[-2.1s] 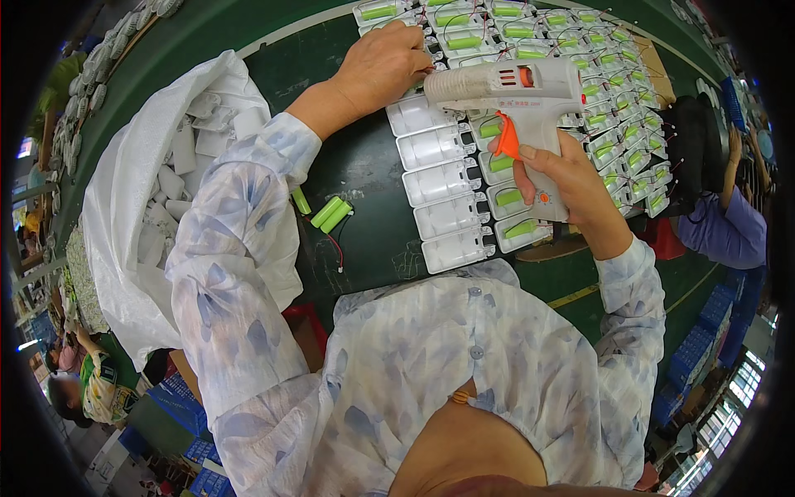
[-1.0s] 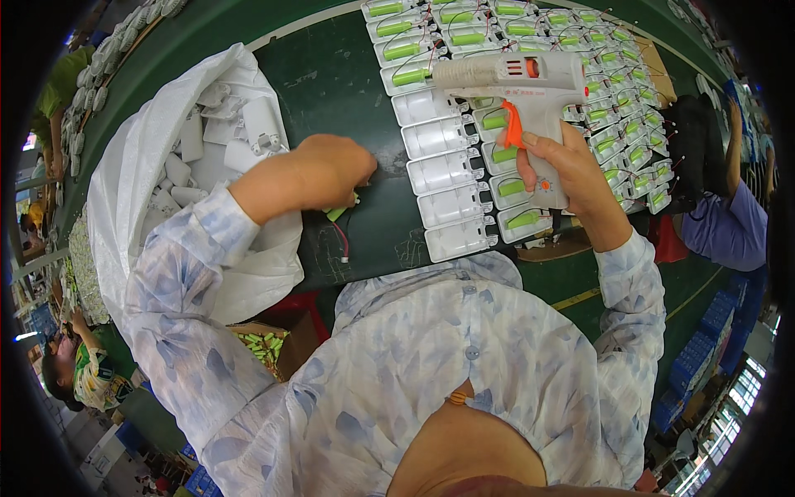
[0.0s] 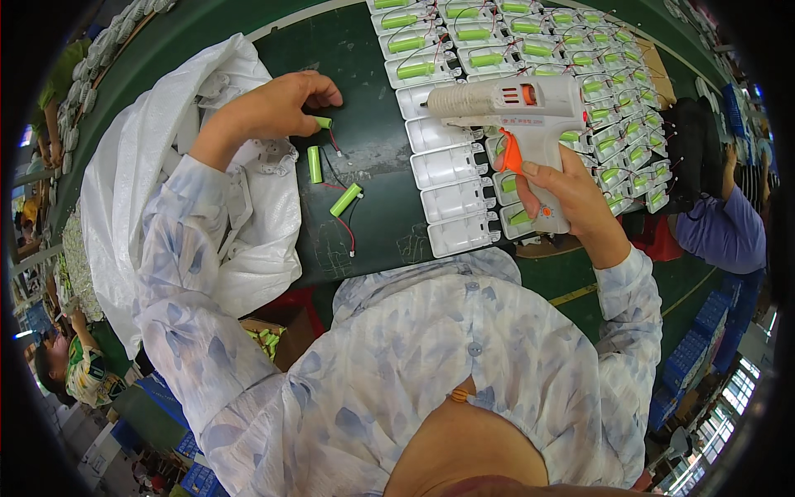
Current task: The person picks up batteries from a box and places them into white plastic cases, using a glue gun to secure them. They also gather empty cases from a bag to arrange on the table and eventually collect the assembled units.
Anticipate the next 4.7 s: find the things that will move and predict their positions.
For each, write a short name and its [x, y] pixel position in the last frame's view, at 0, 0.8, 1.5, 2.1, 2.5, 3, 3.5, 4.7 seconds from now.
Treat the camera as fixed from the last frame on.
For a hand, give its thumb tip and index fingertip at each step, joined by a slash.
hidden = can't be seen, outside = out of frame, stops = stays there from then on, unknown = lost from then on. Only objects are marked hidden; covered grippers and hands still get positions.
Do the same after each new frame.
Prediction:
white hot glue gun: [528, 114] [539, 118] [545, 137] [544, 134] [548, 125] [544, 127] [539, 121] [538, 170]
green battery with wire: [320, 122] [332, 131] [382, 112] [429, 99] stops
green battery with wire: [345, 200] [345, 200] [345, 200] [345, 200] [345, 200] [351, 192] [374, 198] [383, 160]
left hand: [312, 125]/[330, 103] [350, 107]/[350, 102] [441, 92]/[440, 86] [418, 52]/[419, 45] [343, 231]/[342, 214] [342, 204]/[346, 179] [376, 204]/[369, 198] [378, 147]/[376, 142]
right hand: [525, 165]/[510, 160] [534, 166]/[514, 161] [540, 188]/[521, 171] [533, 185]/[515, 169] [539, 174]/[516, 165] [535, 177]/[518, 160] [530, 172]/[514, 164] [532, 221]/[518, 205]

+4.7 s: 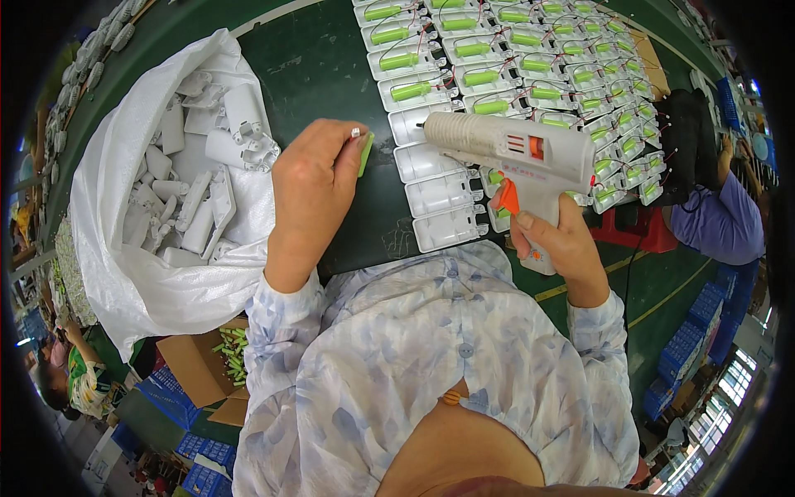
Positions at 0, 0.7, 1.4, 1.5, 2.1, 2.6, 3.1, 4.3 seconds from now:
white hot glue gun: [527, 162] [531, 172] [539, 169] [537, 166] [543, 172] [537, 188] [526, 208] [541, 212]
green battery with wire: [365, 154] [421, 119] stops
green battery with wire: [299, 162] [299, 162] [307, 154] [308, 154] [314, 148] hidden hidden [427, 157]
left hand: [360, 141]/[358, 136] [419, 106]/[425, 97] [368, 130]/[365, 114] [336, 152]/[328, 138] [301, 143]/[300, 128] [346, 166]/[342, 152] [345, 156]/[339, 150] [406, 190]/[407, 174]
right hand: [521, 215]/[506, 198] [522, 221]/[508, 198] [525, 217]/[513, 197] [524, 212]/[510, 186] [531, 218]/[517, 200] [530, 235]/[514, 206] [520, 258]/[511, 216] [531, 256]/[517, 227]

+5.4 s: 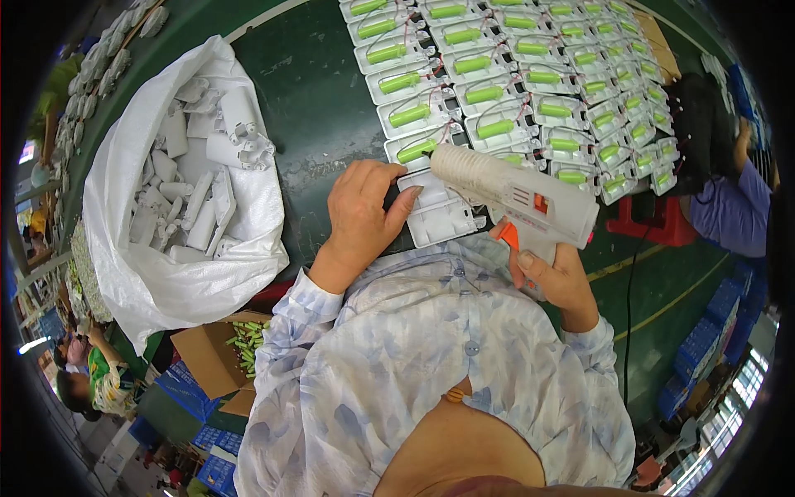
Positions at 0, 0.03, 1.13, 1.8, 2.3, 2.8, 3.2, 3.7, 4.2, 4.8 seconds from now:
white hot glue gun: [529, 207] [531, 207] [527, 167] [516, 167] [531, 178] [538, 175] [534, 168] [533, 154] [547, 201] [549, 205]
handful of green batteries: hidden hidden hidden hidden hidden hidden hidden [215, 383] [271, 200] [278, 165]
left hand: [411, 188]/[398, 173] [411, 187]/[398, 172] [278, 330]/[274, 326] [294, 313]/[288, 307] [281, 305]/[277, 303] [292, 317]/[289, 314] [261, 345]/[259, 343] [215, 373]/[210, 369] [277, 194]/[274, 177] [311, 225]/[313, 216]
right hand: [522, 256]/[510, 221] [523, 256]/[510, 218] [537, 239]/[497, 186] [532, 233]/[498, 181] [534, 247]/[500, 197] [539, 242]/[504, 191] [545, 236]/[512, 169] [541, 220]/[506, 164] [549, 265]/[513, 212] [546, 267]/[516, 215]

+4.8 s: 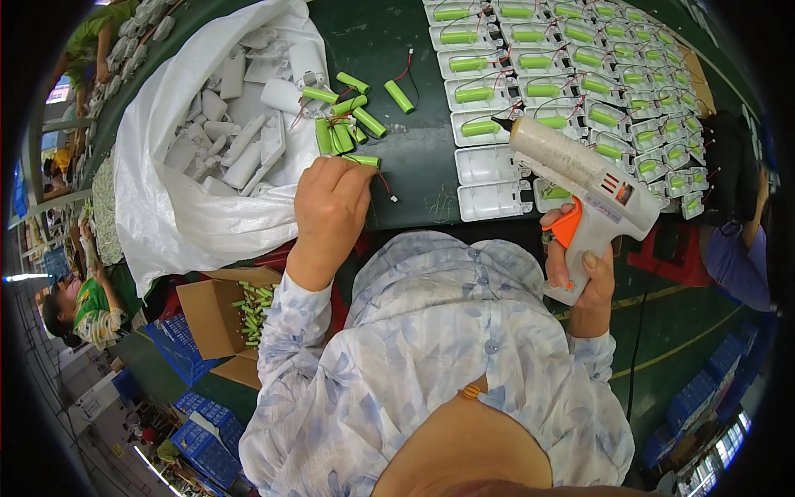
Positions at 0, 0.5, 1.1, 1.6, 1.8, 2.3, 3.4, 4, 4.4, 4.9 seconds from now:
white hot glue gun: [599, 196] [597, 237] [593, 238] [590, 238] [590, 236] [591, 231] [562, 239] [574, 247] [582, 248] [583, 244]
green battery with wire: [361, 162] [408, 193] [459, 230] [467, 225] [470, 223] [477, 218] hidden [495, 161] [486, 161] [486, 161]
left hand: [365, 180]/[371, 169] [388, 161]/[397, 154] [457, 246]/[469, 236] [467, 224]/[478, 218] [468, 224]/[477, 219] [470, 211]/[476, 204] [426, 166]/[424, 159] [493, 153]/[499, 145] [483, 153]/[494, 141] [391, 110]/[405, 92]
right hand: [591, 254]/[566, 205] [589, 291]/[570, 242] [576, 288]/[565, 245] [576, 288]/[562, 244] [572, 287]/[562, 241] [574, 283]/[560, 240] [546, 285]/[537, 259] [554, 294]/[551, 251] [556, 294]/[553, 253] [557, 286]/[551, 258]

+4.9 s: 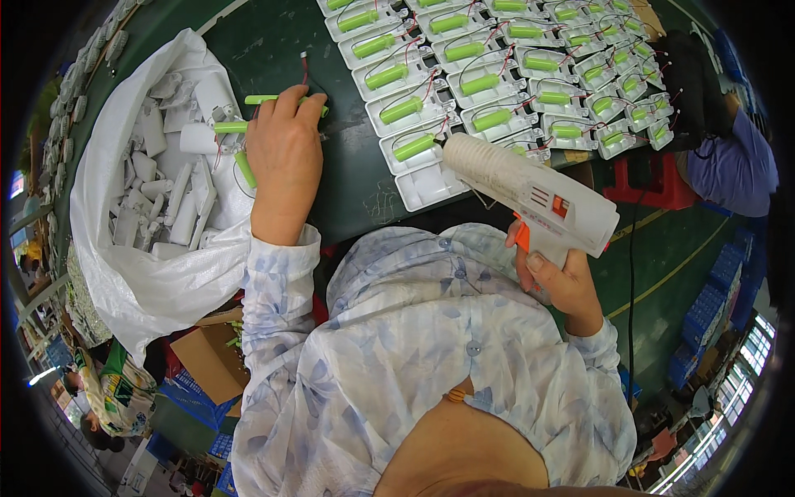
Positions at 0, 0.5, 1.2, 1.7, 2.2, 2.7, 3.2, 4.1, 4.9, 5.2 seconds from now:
white hot glue gun: [547, 207] [543, 205] [534, 249] [541, 244] [549, 248] [548, 238] [550, 250] [523, 245] [751, 217] [720, 73]
green battery with wire: [319, 109] [288, 161] [357, 174] [403, 185] [416, 184] [427, 183] stops
left hand: [308, 118]/[317, 96] [299, 162]/[284, 159] [335, 170]/[332, 161] [394, 175]/[394, 167] [440, 170]/[445, 165] [413, 216]/[406, 199] [412, 217]/[407, 204] [401, 210]/[394, 202] [371, 191]/[363, 174] [366, 188]/[360, 171]
right hand: [527, 260]/[515, 230] [532, 252]/[513, 216] [530, 294]/[521, 270] [530, 289]/[524, 276] [537, 293]/[529, 249] [535, 284]/[528, 264] [537, 290]/[531, 273] [505, 281]/[494, 255] [739, 227]/[737, 192] [718, 72]/[705, 55]

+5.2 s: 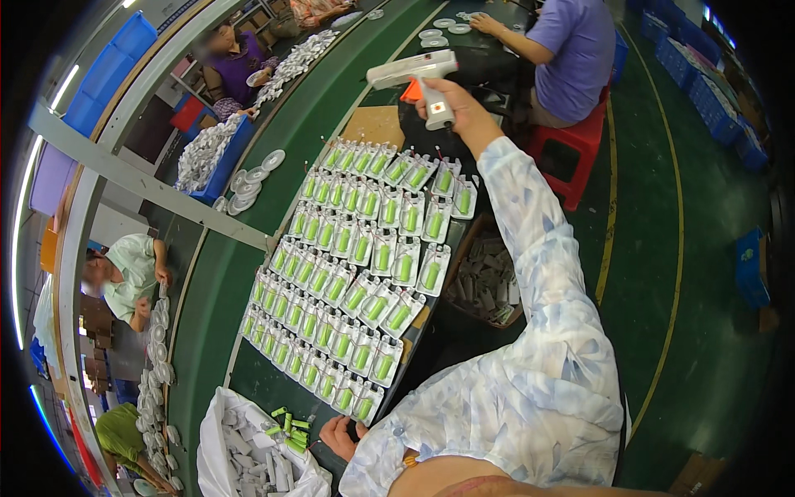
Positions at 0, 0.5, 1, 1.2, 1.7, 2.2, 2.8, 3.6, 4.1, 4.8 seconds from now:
white hot glue gun: [422, 77] [391, 96] [422, 87] [409, 95] [397, 116] [392, 118] [396, 111] stops
bunch of white cases with batteries: [393, 169] [393, 169] [393, 169] [393, 169] [393, 169] [393, 169] [393, 169] [394, 171] [390, 167] [368, 132]
left hand: [359, 423]/[346, 419] [359, 427]/[345, 425] [358, 427]/[345, 422] [358, 426]/[344, 421] [351, 431]/[344, 426] [364, 431]/[350, 427] [346, 427]/[336, 418] [343, 153]/[316, 150] [356, 150]/[335, 147] [361, 121]/[356, 116]
right hand: [424, 77]/[412, 84] [395, 94]/[389, 106] [423, 88]/[419, 100] [408, 95]/[402, 105] [402, 108]/[398, 116] [402, 138]/[415, 118] [443, 138]/[452, 130] [483, 187]/[483, 169] [424, 164]/[444, 155] [378, 122]/[385, 116]

